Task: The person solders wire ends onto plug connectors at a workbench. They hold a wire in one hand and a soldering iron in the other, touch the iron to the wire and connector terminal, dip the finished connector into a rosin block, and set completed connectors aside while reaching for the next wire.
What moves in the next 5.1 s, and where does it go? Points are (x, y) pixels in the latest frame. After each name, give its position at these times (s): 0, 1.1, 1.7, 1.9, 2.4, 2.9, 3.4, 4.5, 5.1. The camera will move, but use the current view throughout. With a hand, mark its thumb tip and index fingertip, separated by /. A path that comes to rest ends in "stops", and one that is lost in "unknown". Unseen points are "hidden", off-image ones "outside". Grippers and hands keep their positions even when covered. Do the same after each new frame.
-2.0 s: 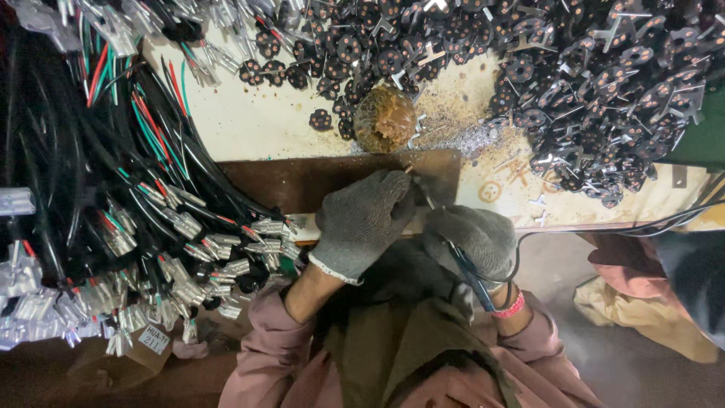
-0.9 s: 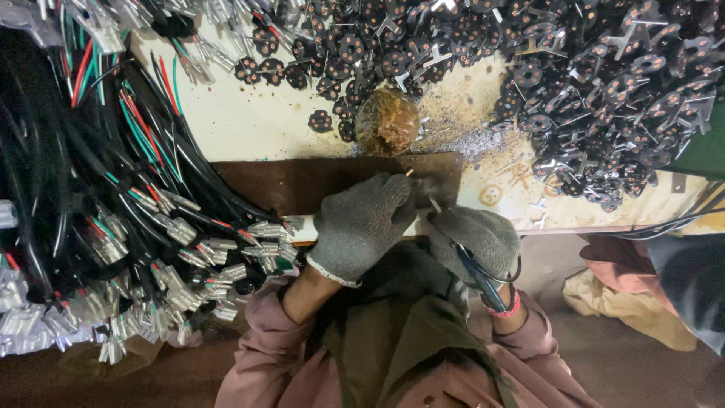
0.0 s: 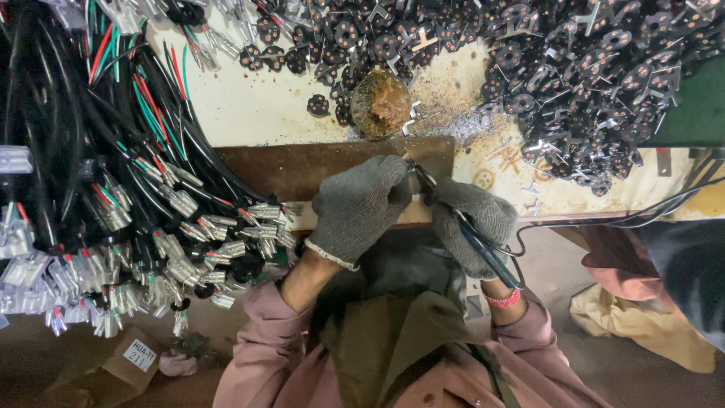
blue-handled soldering iron: (464, 227) (525, 259) (449, 213) (470, 223) (468, 234) (475, 222) (461, 221) (455, 217) (480, 230)
round black plug connector: (411, 168) (406, 181) (402, 178) (401, 177) (418, 179) (401, 178) (407, 187) stops
left hand: (400, 182)/(400, 173) (401, 195)/(397, 192) (414, 209)/(403, 191) (403, 189)/(396, 185) (397, 207)/(392, 185) (396, 219)/(396, 206) (402, 225)/(400, 208) (405, 218)/(398, 193) (402, 206)/(395, 199)
right hand: (436, 208)/(441, 193) (466, 212)/(463, 216) (427, 197)/(433, 173) (422, 209)/(428, 188) (428, 219)/(430, 210) (424, 214)/(434, 202) (424, 210)/(428, 185) (415, 209)/(415, 176) (440, 210)/(448, 204)

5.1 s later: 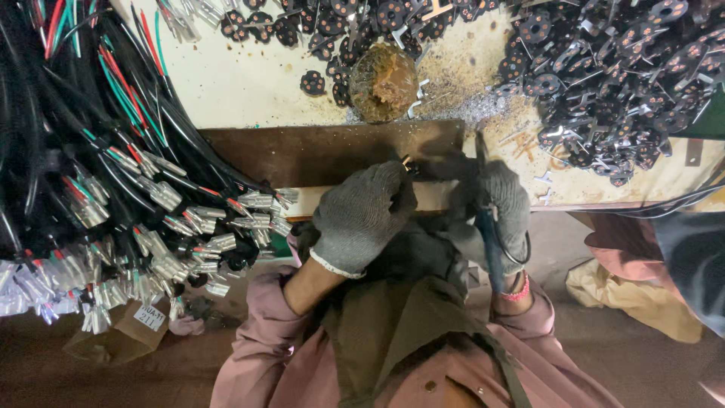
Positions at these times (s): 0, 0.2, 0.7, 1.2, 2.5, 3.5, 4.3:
blue-handled soldering iron: (487, 215) (471, 235) (463, 236) (469, 235) (500, 227) (528, 213) (469, 227)
right hand: (446, 193)/(455, 187) (449, 218)/(456, 213) (446, 223)/(448, 215) (452, 224)/(450, 215) (489, 212)/(487, 187) (513, 179)/(481, 165) (424, 207)/(432, 183)

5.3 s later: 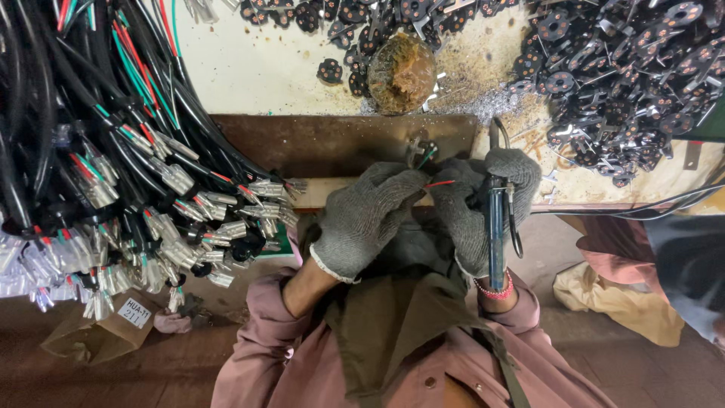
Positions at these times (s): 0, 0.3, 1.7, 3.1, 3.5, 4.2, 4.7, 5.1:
blue-handled soldering iron: (496, 198) (481, 211) (519, 196) (471, 201) (471, 204) (471, 201) (476, 228) (464, 234)
round black plug connector: (423, 152) (418, 154) (342, 36) (421, 163) stops
black cable with red and green wires: (424, 187) (418, 179) (367, 69) (420, 196) (421, 167) (422, 164) hidden hidden
left hand: (413, 202)/(419, 178) (410, 190)/(412, 172) (364, 74)/(361, 59) (410, 204)/(411, 190) (414, 185)/(415, 163) (414, 176)/(416, 157) (415, 176)/(414, 156) (428, 189)/(424, 162)
right hand: (507, 193)/(492, 170) (449, 201)/(456, 184) (473, 168)/(496, 161) (441, 183)/(446, 165) (443, 176)/(445, 160) (427, 180)/(445, 153) (446, 209)/(460, 200) (441, 218)/(451, 211)

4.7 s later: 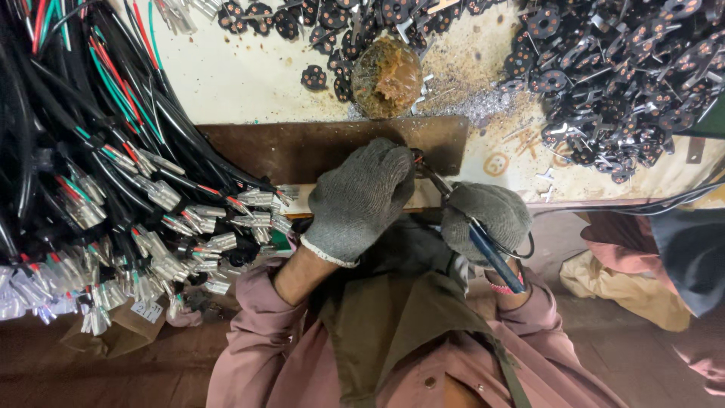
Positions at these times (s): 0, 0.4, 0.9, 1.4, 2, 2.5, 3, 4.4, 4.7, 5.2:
blue-handled soldering iron: (471, 227) (460, 232) (467, 226) (468, 229) (475, 228) (474, 224) (475, 230) (500, 216) (475, 181) (513, 213)
round black plug connector: (416, 159) (417, 160) (416, 155) (416, 159) (417, 163) (415, 159) (416, 164) (376, 158) stops
left hand: (409, 176)/(407, 156) (422, 189)/(416, 163) (415, 178)/(415, 157) (418, 186)/(413, 165) (418, 188)/(410, 173) (421, 185)/(409, 173) (417, 190)/(411, 169) (375, 171)/(365, 173) stops
right hand: (442, 208)/(455, 199) (437, 217)/(446, 210) (439, 214)/(449, 204) (442, 219)/(449, 206) (448, 222)/(450, 207) (447, 215)/(451, 199) (448, 217)/(455, 201) (455, 172)/(478, 174) (436, 151)/(432, 129) (469, 176)/(482, 157)

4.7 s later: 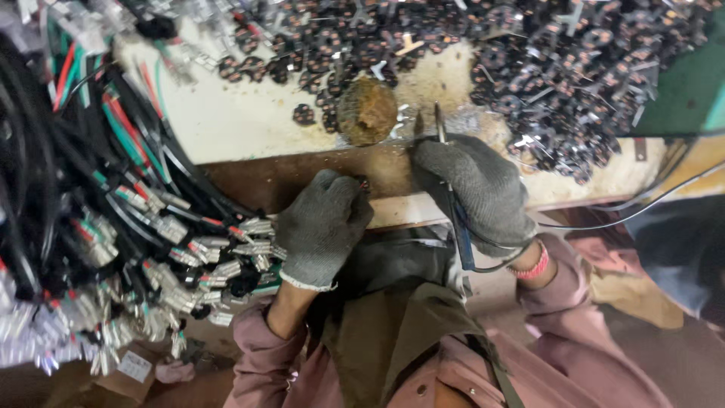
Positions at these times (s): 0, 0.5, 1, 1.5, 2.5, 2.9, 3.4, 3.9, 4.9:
blue-handled soldering iron: (452, 195) (489, 220) (478, 213) (497, 192) (487, 178) (487, 178) (509, 237) (458, 212) (472, 215)
round black plug connector: (362, 184) (361, 185) (397, 187) hidden hidden hidden hidden hidden hidden
black cable with red and green wires: hidden hidden hidden (400, 228) outside outside hidden hidden hidden
left hand: (361, 198)/(354, 196) (360, 200)/(353, 194) (393, 210)/(389, 192) (371, 245)/(373, 218) (183, 24)/outside (292, 161)/(266, 124) (378, 219)/(378, 214) (382, 229)/(380, 211) (397, 226)/(395, 222)
right hand: (415, 172)/(409, 153) (447, 191)/(455, 173) (430, 193)/(444, 177) (446, 172)/(473, 155) (465, 156)/(478, 151) (467, 165)/(478, 155) (424, 207)/(434, 194) (404, 220)/(413, 204) (420, 216)/(427, 202)

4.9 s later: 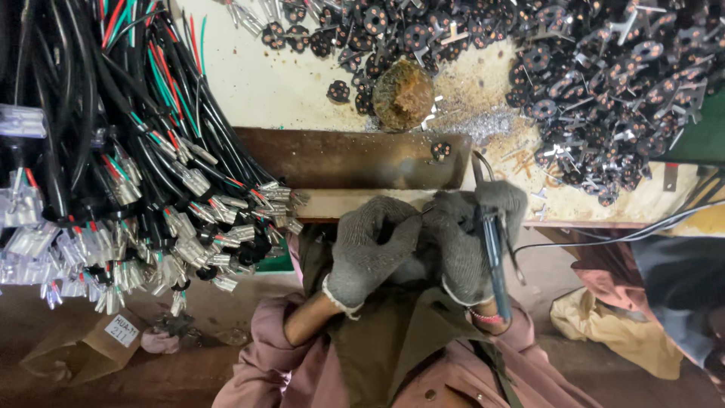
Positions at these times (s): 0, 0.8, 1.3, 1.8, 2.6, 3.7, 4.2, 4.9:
blue-handled soldering iron: (489, 224) (461, 213) (470, 239) (463, 240) (468, 240) (464, 240) (463, 250) (513, 255)
round black plug connector: (441, 151) (415, 167) (417, 167) (419, 167) (420, 166) (418, 168) (418, 173) (408, 176)
black cable with red and green wires: (423, 212) (400, 180) hidden hidden hidden hidden hidden hidden
left hand: (414, 223)/(412, 219) (396, 191)/(392, 180) (407, 187)/(405, 174) (414, 196)/(412, 177) (417, 189)/(410, 181) (414, 193)/(411, 179) (418, 201)/(411, 183) (406, 189)/(400, 185)
right hand: (436, 218)/(444, 205) (416, 192)/(436, 177) (434, 231)/(453, 219) (432, 235)/(450, 220) (434, 231)/(450, 214) (433, 227)/(448, 210) (435, 237)/(446, 218) (480, 215)/(489, 202)

